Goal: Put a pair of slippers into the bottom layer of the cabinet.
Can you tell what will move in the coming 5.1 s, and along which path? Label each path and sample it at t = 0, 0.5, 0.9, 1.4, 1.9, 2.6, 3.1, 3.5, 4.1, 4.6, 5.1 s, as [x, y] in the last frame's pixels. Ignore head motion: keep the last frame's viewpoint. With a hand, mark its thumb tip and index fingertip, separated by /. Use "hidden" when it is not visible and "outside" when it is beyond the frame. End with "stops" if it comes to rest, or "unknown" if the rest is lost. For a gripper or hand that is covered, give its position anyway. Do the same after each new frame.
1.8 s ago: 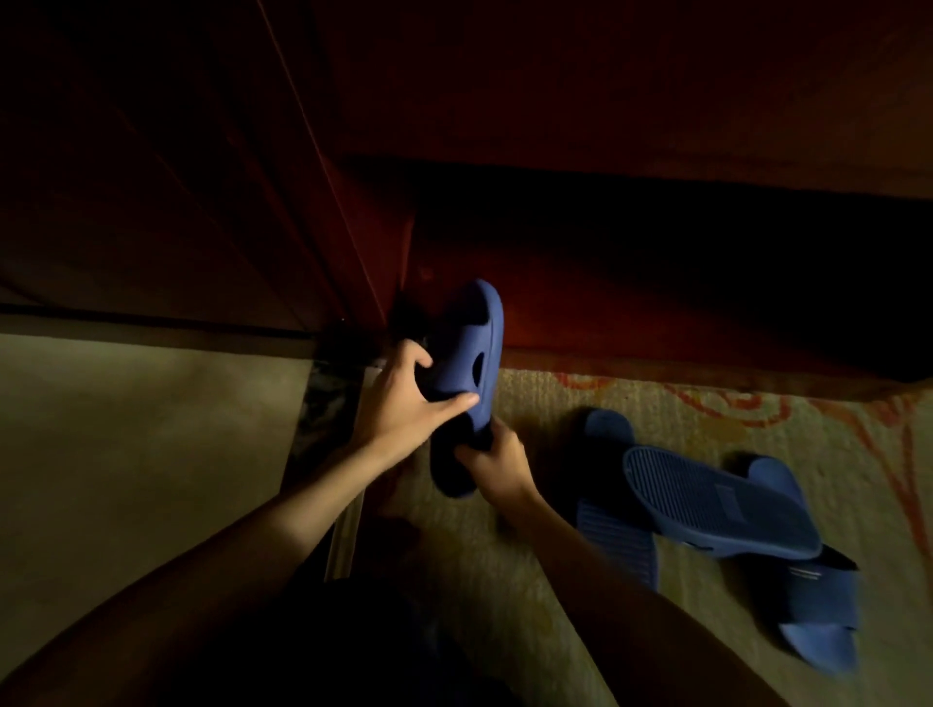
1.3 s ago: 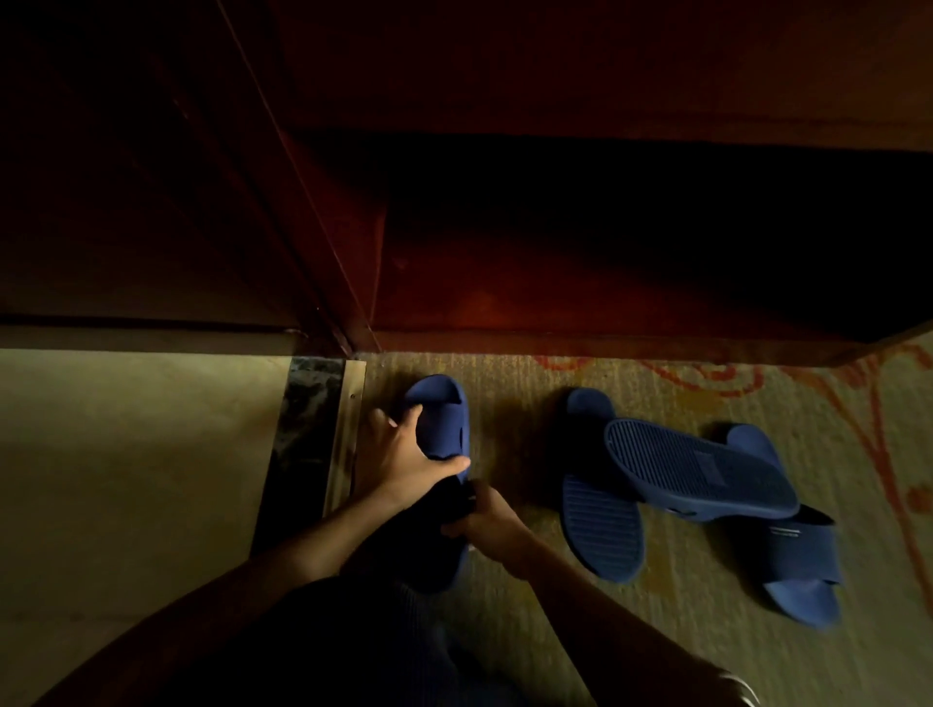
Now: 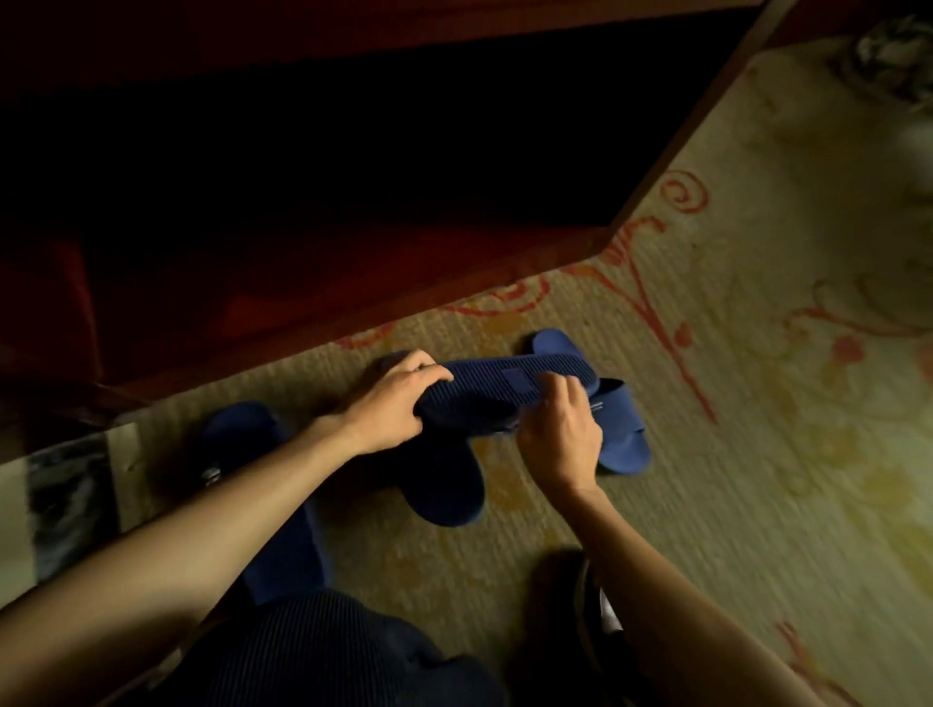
blue slipper with white H logo: [277, 518] [277, 518] [277, 518] [277, 518] [262, 509] [265, 511] [250, 518] [187, 431] [164, 354] [154, 349] [152, 351]
blue slipper with white H logo: [504, 389] [489, 378] [394, 356] [341, 453] [341, 482] [336, 486] [324, 489] [272, 399] [245, 322] stops
left hand: [417, 416]/[450, 377] [413, 382]/[424, 360] [308, 297]/[292, 274] [270, 432]/[275, 410] [294, 499]/[291, 524] [288, 482]/[291, 493] [292, 489]/[286, 489] [226, 404]/[232, 421] [190, 310]/[198, 328] [194, 318]/[198, 325] [231, 454]/[211, 399]
right hand: [533, 405]/[538, 384] [532, 402]/[545, 365] [449, 362]/[453, 366] [376, 446]/[378, 464] [377, 475]/[392, 488] [316, 467]/[308, 490] [298, 479]/[293, 509] [247, 391]/[248, 426] [206, 297]/[210, 325] [206, 302]/[210, 327] [280, 428]/[261, 375]

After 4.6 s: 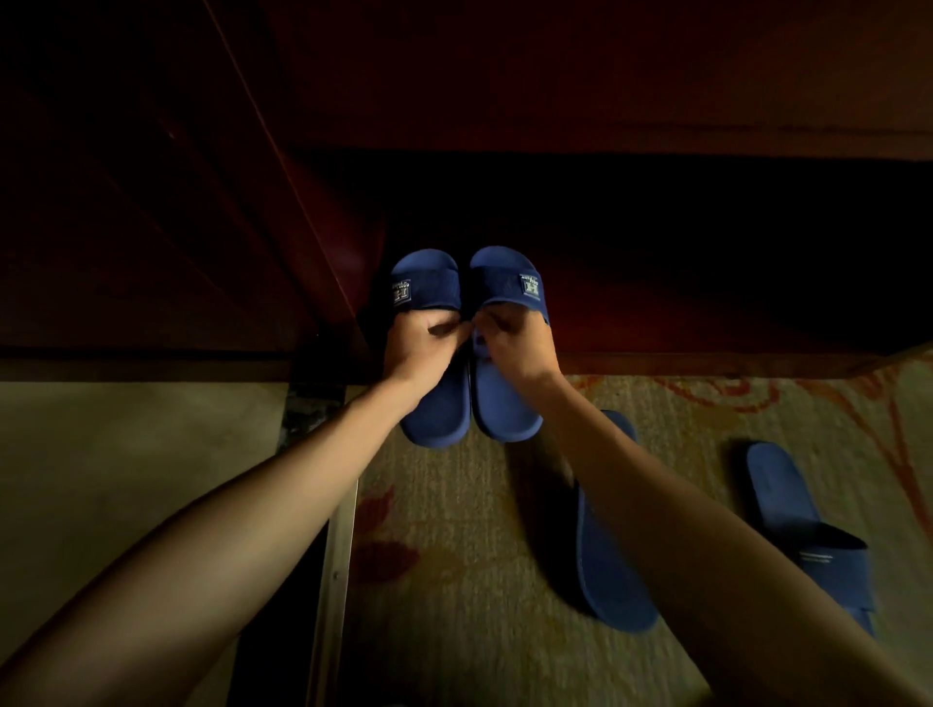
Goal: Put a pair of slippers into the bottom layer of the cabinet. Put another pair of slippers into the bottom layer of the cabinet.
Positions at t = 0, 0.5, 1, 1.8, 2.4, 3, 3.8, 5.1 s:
blue slipper with white H logo: [432, 341] [428, 341] [426, 295] [426, 256] [432, 254] [429, 262] stops
blue slipper with white H logo: [509, 338] [508, 338] [502, 292] [497, 253] stops
small blue slipper with ribbed strap: [608, 534] [608, 534] [608, 534] [608, 534] [608, 534] [608, 534] [660, 416] [585, 495]
left hand: [471, 326]/[470, 332] [450, 450]/[449, 396] [445, 387]/[447, 340] [448, 335]/[443, 286] [480, 357]/[469, 298] [556, 497]/[609, 450] [613, 427]/[604, 407] [591, 465]/[577, 436]
right hand: [485, 316]/[478, 337] [502, 445]/[499, 392] [498, 380]/[486, 345] [495, 328]/[483, 291] [527, 342]/[523, 308] [687, 522]/[652, 443] [691, 440]/[662, 443] [762, 492]/[756, 491]

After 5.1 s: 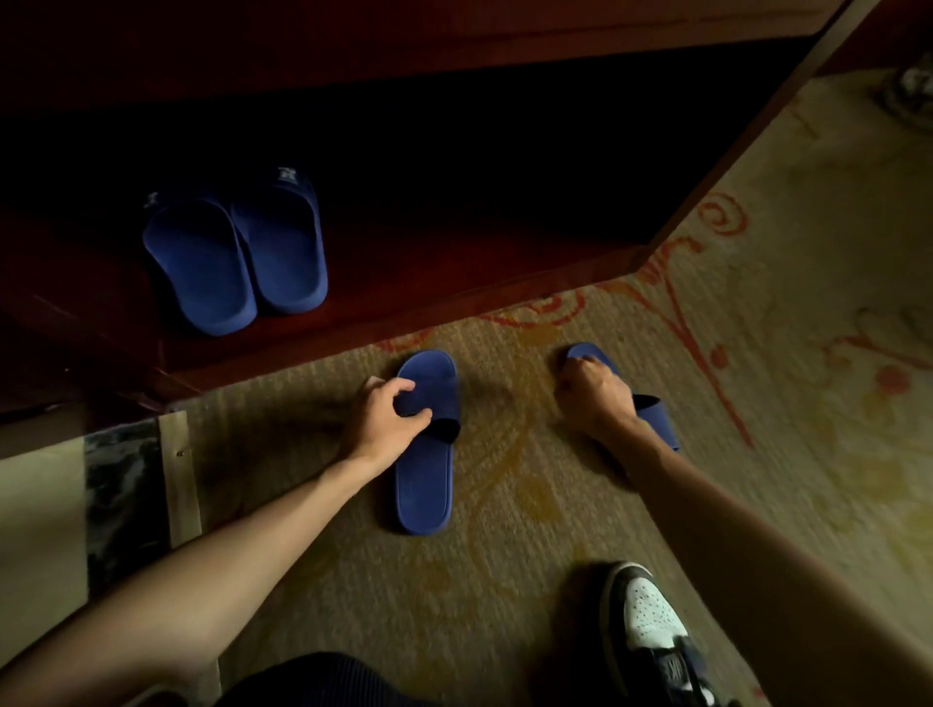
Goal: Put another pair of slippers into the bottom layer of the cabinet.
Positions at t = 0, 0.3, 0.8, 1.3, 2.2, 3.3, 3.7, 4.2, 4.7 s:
small blue slipper with ribbed strap: [426, 440] [427, 442] [426, 444] [425, 441] [427, 439] [375, 308] [373, 287] [371, 285] [374, 277]
small blue slipper with ribbed strap: [630, 405] [624, 418] [574, 418] [516, 433] [491, 435] [436, 293] [432, 270] stops
left hand: [430, 411]/[414, 390] [454, 420]/[440, 391] [442, 398]/[422, 425] [452, 417]/[451, 429] [461, 416]/[464, 418] [410, 280]/[413, 283] [406, 253]/[409, 258] [428, 322]/[409, 314] [403, 361]/[390, 319]
right hand: [572, 384]/[570, 385] [616, 419]/[619, 409] [563, 383]/[584, 394] [530, 405]/[527, 409] [472, 412]/[457, 428] [421, 272]/[418, 299] [413, 243]/[411, 271] [425, 293]/[423, 290] [456, 352]/[438, 312]

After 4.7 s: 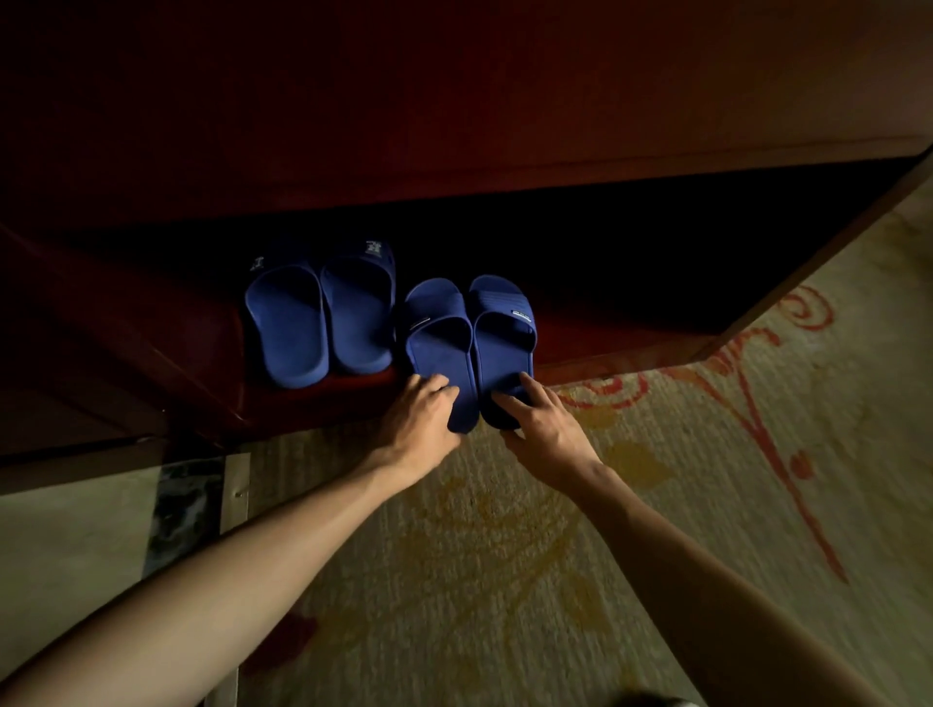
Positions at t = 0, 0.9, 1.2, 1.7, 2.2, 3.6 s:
small blue slipper with ribbed strap: [442, 351] [435, 306] [437, 304] [443, 299] [442, 301] [433, 308]
small blue slipper with ribbed strap: [504, 348] [494, 302] [496, 303] [502, 297] [501, 301] [490, 308]
left hand: [459, 434]/[451, 390] [461, 378]/[445, 340] [462, 379]/[448, 343] [468, 368]/[454, 326] [465, 372]/[451, 328] [309, 396]/[305, 376]
right hand: [512, 430]/[498, 388] [497, 365]/[485, 333] [503, 371]/[491, 341] [506, 360]/[494, 330] [517, 370]/[499, 343] [380, 395]/[358, 372]

